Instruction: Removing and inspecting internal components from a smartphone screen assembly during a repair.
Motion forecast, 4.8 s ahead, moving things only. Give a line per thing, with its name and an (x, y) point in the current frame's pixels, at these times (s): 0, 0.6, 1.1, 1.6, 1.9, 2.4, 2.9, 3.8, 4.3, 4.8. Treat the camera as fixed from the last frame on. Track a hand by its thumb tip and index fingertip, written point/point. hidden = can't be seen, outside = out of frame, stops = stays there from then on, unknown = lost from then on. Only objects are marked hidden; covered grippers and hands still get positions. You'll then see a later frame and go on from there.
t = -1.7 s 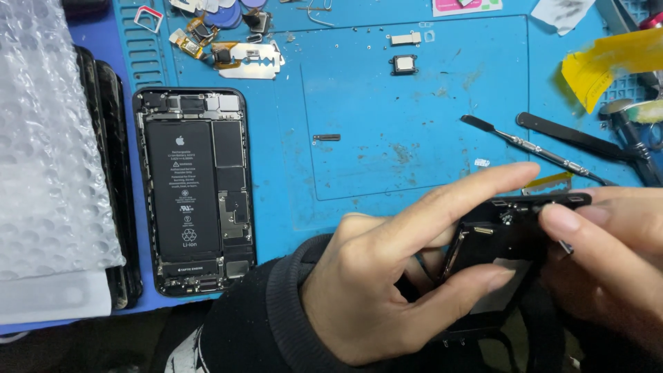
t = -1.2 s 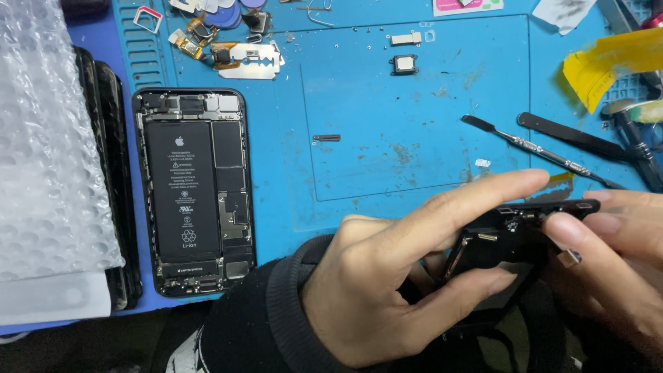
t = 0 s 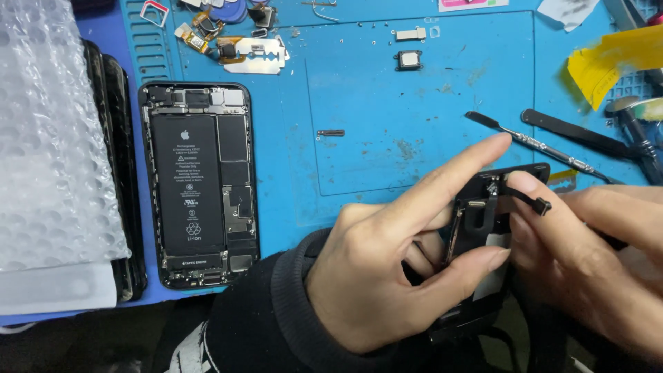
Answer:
black phone screen assembly with tape label: (483, 254) (480, 250) (502, 257) (510, 261) (536, 270) (509, 262) (497, 263) (497, 263) stops
left hand: (492, 262)/(492, 134) (489, 255)/(493, 134) (501, 265)/(503, 133) (524, 269)/(511, 129) (527, 271)/(521, 134) (519, 277)/(530, 158) (508, 274)/(520, 149) (511, 276)/(524, 153) (510, 279)/(520, 159) (506, 276)/(515, 153)
right hand: (524, 226)/(514, 184) (529, 222)/(513, 190) (572, 219)/(535, 184) (595, 221)/(596, 180) (600, 210)/(622, 151) (575, 193)/(557, 167) (548, 190)/(532, 174) (544, 185)/(532, 183) (546, 189)/(533, 186) (561, 188)/(530, 175)

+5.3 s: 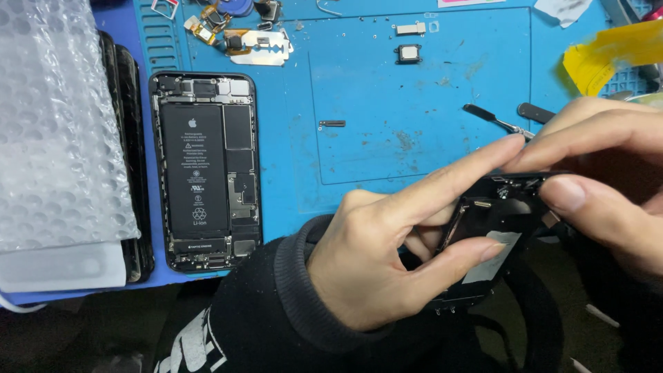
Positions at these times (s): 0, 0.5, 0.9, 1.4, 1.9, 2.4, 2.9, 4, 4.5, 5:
black phone screen assembly with tape label: (485, 245) (482, 244) (480, 242) (478, 240) (475, 238) (476, 240) (479, 246) (475, 239) (480, 239) (473, 237)
left hand: (487, 255)/(503, 135) (486, 254)/(502, 135) (484, 253)/(499, 135) (484, 250)/(500, 135) (483, 245)/(497, 132) (483, 244)/(495, 130) (479, 254)/(490, 134) (478, 244)/(484, 137) (478, 244)/(484, 135) (477, 243)/(489, 126)
right hand: (548, 175)/(523, 159) (533, 182)/(529, 157) (526, 172)/(530, 154) (524, 173)/(539, 155) (521, 167)/(529, 152) (524, 165)/(531, 147) (535, 162)/(515, 149) (518, 156)/(510, 153) (538, 158)/(514, 151) (516, 154)/(521, 148)

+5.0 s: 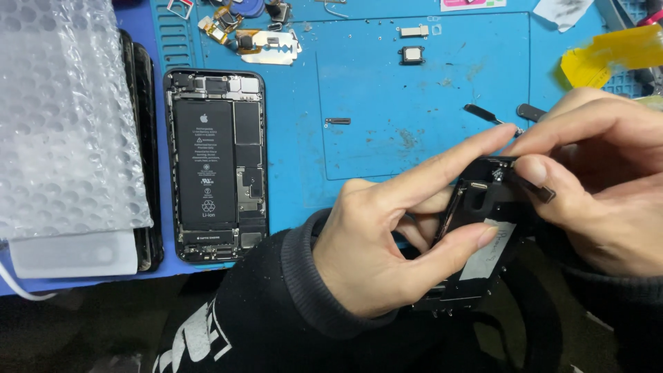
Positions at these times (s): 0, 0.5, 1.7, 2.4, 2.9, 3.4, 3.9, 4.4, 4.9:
black phone screen assembly with tape label: (479, 236) (477, 237) (436, 215) (435, 219) (439, 218) (437, 220) (434, 224) stops
left hand: (484, 242)/(498, 128) (481, 241)/(495, 126) (431, 170)/(442, 146) (421, 173)/(431, 146) (422, 171)/(422, 156) (423, 176)/(434, 155) (417, 194)/(422, 168) (419, 192)/(420, 158) (417, 198)/(425, 146)
right hand: (523, 156)/(528, 151) (522, 160)/(518, 150) (458, 148)/(448, 138) (448, 153)/(444, 131) (456, 160)/(453, 140) (486, 196)/(452, 159) (476, 206)/(438, 159) (472, 222)/(444, 159) (512, 204)/(468, 172)

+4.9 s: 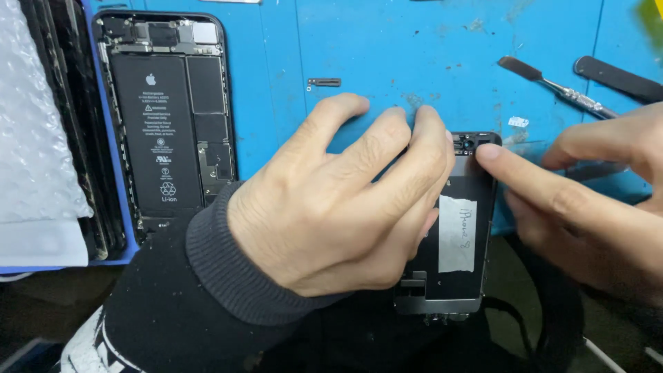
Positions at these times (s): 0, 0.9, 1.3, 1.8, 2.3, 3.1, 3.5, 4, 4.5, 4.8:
black phone screen assembly with tape label: (445, 226) (448, 230) (448, 230) (452, 233) (451, 242) (451, 241) (451, 240) (453, 239) (447, 235) (448, 242)
small black and silver earpiece speaker: outside outside outside outside outside (429, 10) (429, 11) (454, 12) (624, 83) outside
left hand: (425, 198)/(439, 131) (422, 192)/(432, 137) (416, 206)/(439, 130) (428, 187)/(430, 141) (449, 194)/(432, 161) (426, 211)/(418, 166) (425, 215)/(420, 171) (428, 207)/(424, 164) (432, 197)/(435, 150) (428, 209)/(450, 160)
right hand: (538, 192)/(489, 154) (524, 205)/(470, 153) (522, 199)/(463, 146) (603, 178)/(586, 129) (623, 99)/(627, 79) (456, 22)/outside (460, 20)/outside (474, 29)/outside (641, 97)/(628, 92) outside/(651, 135)

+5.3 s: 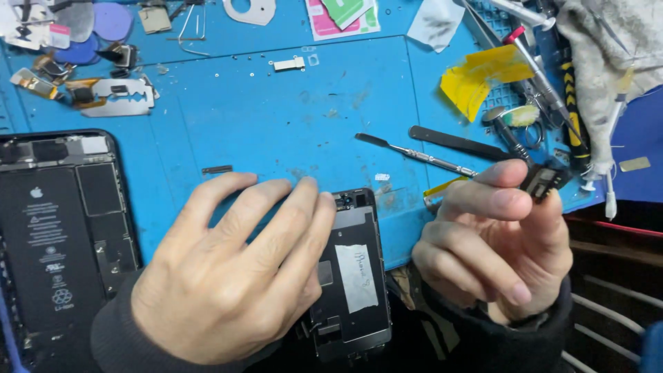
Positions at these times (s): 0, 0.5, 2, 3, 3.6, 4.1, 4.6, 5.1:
black phone screen assembly with tape label: (344, 276) (345, 270) (349, 263) stops
small black and silver earpiece speaker: (543, 181) (538, 170) (404, 269) (359, 312) (346, 298) (309, 242) (338, 242) (332, 250)
left hand: (310, 268)/(324, 194) (314, 253)/(328, 191) (365, 265)/(374, 242) (353, 313)/(338, 292) (352, 304)/(350, 252) (302, 233)/(275, 199) (325, 237)/(310, 204) (323, 244)/(309, 210)
right hand: (559, 208)/(515, 186) (551, 191)/(520, 177) (395, 180)/(372, 179) (389, 240)/(375, 221) (382, 225)/(385, 233) (661, 137)/(646, 102) (619, 101)/(626, 82) (548, 122)/(542, 92)

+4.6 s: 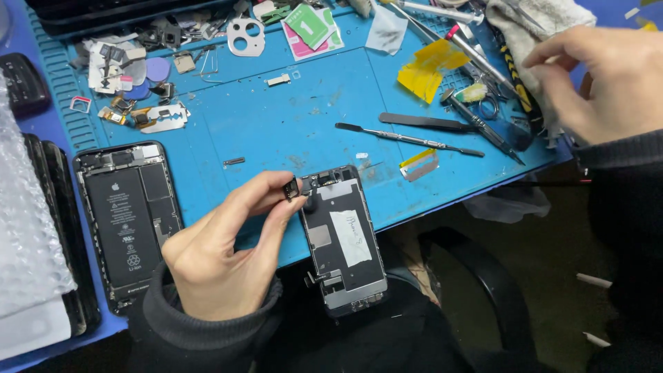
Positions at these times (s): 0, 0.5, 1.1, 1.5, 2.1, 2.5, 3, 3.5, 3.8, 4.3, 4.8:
small black and silver earpiece speaker: (292, 189) (293, 193) (286, 195) (260, 189) (232, 180) (228, 185) (226, 182) (224, 186) stops
small white toothbrush head: (471, 93) (469, 93) (460, 92) (418, 104) (335, 128) (280, 168) (249, 98) (262, 152) (266, 161) (281, 191) (266, 162)
left hand: (295, 200)/(278, 172) (295, 206)/(278, 177) (292, 208)/(274, 178) (266, 202)/(243, 171) (236, 195)/(221, 162) (229, 202)/(212, 168) (231, 197)/(211, 168) (227, 200)/(209, 166) (230, 199)/(211, 166) (232, 203)/(213, 172) (227, 201)/(210, 167)
right hand: (536, 73)/(535, 58) (490, 101)/(478, 78) (477, 99)/(459, 79) unknown

